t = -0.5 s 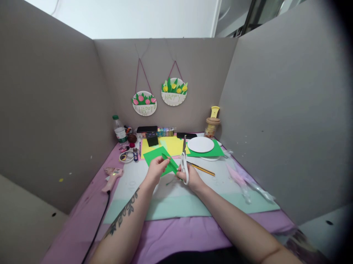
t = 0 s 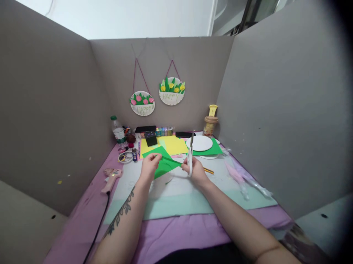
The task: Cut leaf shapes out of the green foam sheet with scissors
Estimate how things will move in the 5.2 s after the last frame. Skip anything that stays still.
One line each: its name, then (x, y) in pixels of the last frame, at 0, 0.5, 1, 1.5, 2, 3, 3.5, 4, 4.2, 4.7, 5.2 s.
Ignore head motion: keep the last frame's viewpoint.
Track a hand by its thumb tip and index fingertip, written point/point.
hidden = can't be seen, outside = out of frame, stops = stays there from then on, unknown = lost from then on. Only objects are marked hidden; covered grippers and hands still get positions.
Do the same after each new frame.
white-handled scissors: (191, 154) (210, 150) (205, 149) (217, 149) (202, 151) (179, 160) (178, 162) (176, 148) (167, 142) (169, 137) (193, 153)
narrow green leaf cutout: (172, 161) (180, 151) (191, 156) (193, 159) (187, 153) (160, 153) (169, 166) (170, 150) (165, 144) stops
left hand: (162, 155)/(161, 158) (169, 159)/(166, 164) (180, 166)/(178, 171) (179, 168)/(177, 172) (177, 165)/(176, 169) (166, 159)/(163, 165) (168, 160)/(165, 163) (155, 154)/(155, 156) (158, 157)/(158, 158) (156, 158)/(158, 160) (164, 175)/(166, 171)
right hand: (182, 166)/(185, 163) (192, 154)/(197, 153) (185, 158)/(191, 160) (199, 151)/(204, 152) (184, 160)/(189, 159) (175, 174)/(178, 170) (175, 177)/(176, 172) (176, 161)/(176, 158) (171, 150)/(172, 149) (173, 143)/(176, 144) (199, 157)/(202, 156)

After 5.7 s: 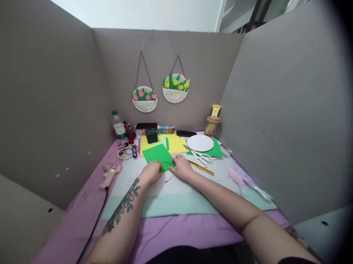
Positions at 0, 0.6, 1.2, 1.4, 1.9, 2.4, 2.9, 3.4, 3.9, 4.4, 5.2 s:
green foam sheet: (159, 157) (160, 158) (158, 158) (168, 148) (155, 164) (157, 157) (163, 155) (162, 157) stops
left hand: (158, 173)/(162, 171) (157, 173)/(160, 170) (151, 164)/(154, 161) (143, 149)/(145, 146) (146, 152)/(141, 148) (152, 154)/(147, 142) (161, 166)/(163, 168) (161, 168)/(163, 171) (157, 168)/(155, 172) (153, 170)/(150, 174) (156, 170)/(162, 171)
right hand: (171, 167)/(173, 163) (192, 151)/(190, 146) (177, 168)/(170, 166) (183, 157)/(178, 152) (171, 180)/(167, 179) (173, 173)/(170, 171) (174, 170)/(172, 170) (171, 167)/(170, 169) (175, 164)/(175, 166) (175, 164)/(175, 165) (176, 164)/(176, 162)

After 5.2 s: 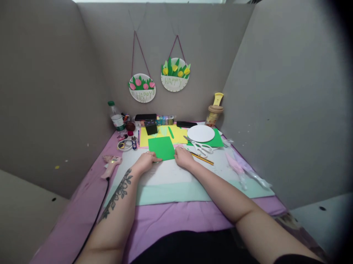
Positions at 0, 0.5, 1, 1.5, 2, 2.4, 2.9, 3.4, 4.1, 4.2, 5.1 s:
left hand: (155, 161)/(161, 162) (160, 163)/(161, 164) (145, 162)/(147, 164) (150, 158)/(155, 158) (159, 163)/(158, 165) (147, 166)/(148, 167) (157, 161)/(159, 163) (157, 158)/(158, 161) (150, 158)/(151, 161) (149, 159)/(149, 161) (157, 161)/(157, 163)
right hand: (175, 155)/(175, 153) (165, 166)/(162, 161) (179, 158)/(179, 160) (175, 159)/(170, 157) (173, 166)/(165, 161) (182, 162)/(179, 162) (174, 163)/(168, 162) (168, 158)/(168, 159) (175, 154)/(175, 154) (175, 154)/(176, 154) (165, 166)/(161, 160)

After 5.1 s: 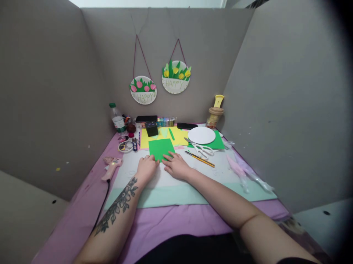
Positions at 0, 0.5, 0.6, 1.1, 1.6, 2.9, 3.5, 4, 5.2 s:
left hand: (158, 163)/(158, 165) (147, 159)/(151, 157) (151, 160)/(154, 158) (159, 163)/(160, 165) (158, 161)/(158, 164) (158, 164)/(162, 164) (163, 165)/(168, 164) (153, 165)/(152, 167) (151, 163)/(154, 160)
right hand: (166, 167)/(162, 161) (180, 157)/(177, 156) (178, 158)/(174, 156) (176, 162)/(174, 163) (175, 158)/(175, 160) (170, 164)/(167, 163) (179, 160)/(173, 157) (182, 165)/(179, 165) (165, 175)/(165, 162)

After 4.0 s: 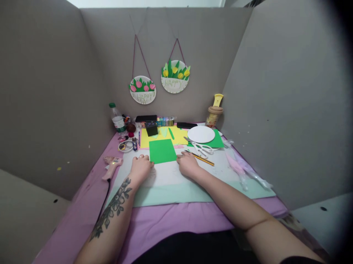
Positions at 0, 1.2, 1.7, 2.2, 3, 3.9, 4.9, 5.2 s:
left hand: (153, 164)/(152, 167) (151, 162)/(154, 159) (162, 159)/(163, 158) (169, 164)/(168, 162) (169, 169)/(170, 172) (167, 171)/(168, 176) stops
right hand: (181, 164)/(179, 164) (165, 174)/(165, 161) (173, 167)/(168, 155) (172, 169)/(163, 163) (175, 172)/(167, 175) (174, 174)/(167, 178) stops

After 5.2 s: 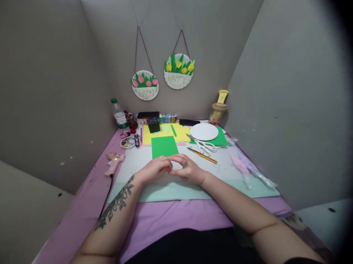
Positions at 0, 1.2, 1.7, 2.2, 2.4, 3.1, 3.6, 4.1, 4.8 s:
left hand: (170, 167)/(170, 173) (177, 164)/(178, 165) (177, 163)/(177, 166) (176, 164)/(175, 166) (177, 163)/(176, 166) (175, 164)/(175, 167) (178, 162)/(178, 166) (176, 161)/(175, 164) (178, 163)/(177, 166)
right hand: (176, 172)/(170, 175) (181, 161)/(180, 164) (180, 161)/(180, 163) (180, 162)/(179, 164) (180, 161)/(180, 163) (180, 162)/(179, 164) (181, 162)/(180, 163) (185, 158)/(185, 160) (181, 162)/(180, 164)

